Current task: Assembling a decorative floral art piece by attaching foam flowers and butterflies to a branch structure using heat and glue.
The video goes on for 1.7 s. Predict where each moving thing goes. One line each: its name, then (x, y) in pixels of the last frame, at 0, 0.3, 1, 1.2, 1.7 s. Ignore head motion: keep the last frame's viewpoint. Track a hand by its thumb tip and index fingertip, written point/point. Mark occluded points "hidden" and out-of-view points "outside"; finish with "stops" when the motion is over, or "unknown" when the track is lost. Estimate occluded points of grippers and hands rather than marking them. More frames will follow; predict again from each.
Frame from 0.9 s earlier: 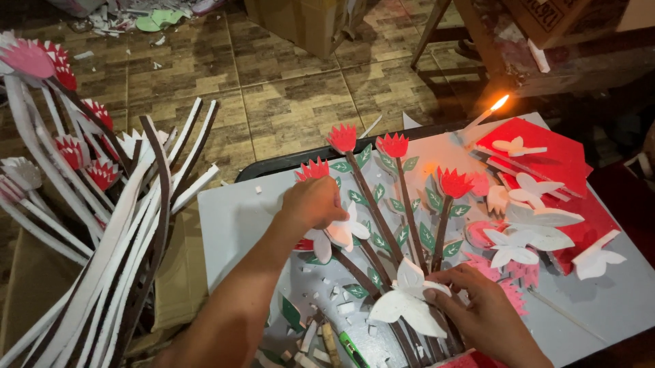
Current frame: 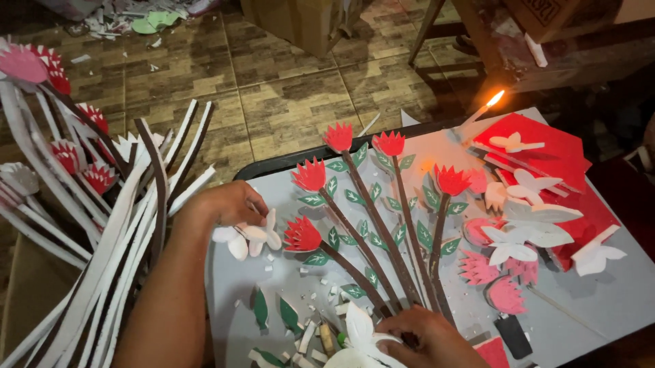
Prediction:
small white foam butterfly: (233, 240) (238, 237) (318, 281) (314, 275) (306, 258)
left hand: (264, 224)/(266, 220) (276, 215)/(269, 208) (339, 242)/(330, 236) (353, 268)/(340, 284) (358, 274)/(349, 263)
right hand: (379, 342)/(372, 335) (389, 337)/(379, 323) (434, 293)/(444, 285) (436, 290)/(443, 275) (446, 286)/(440, 272)

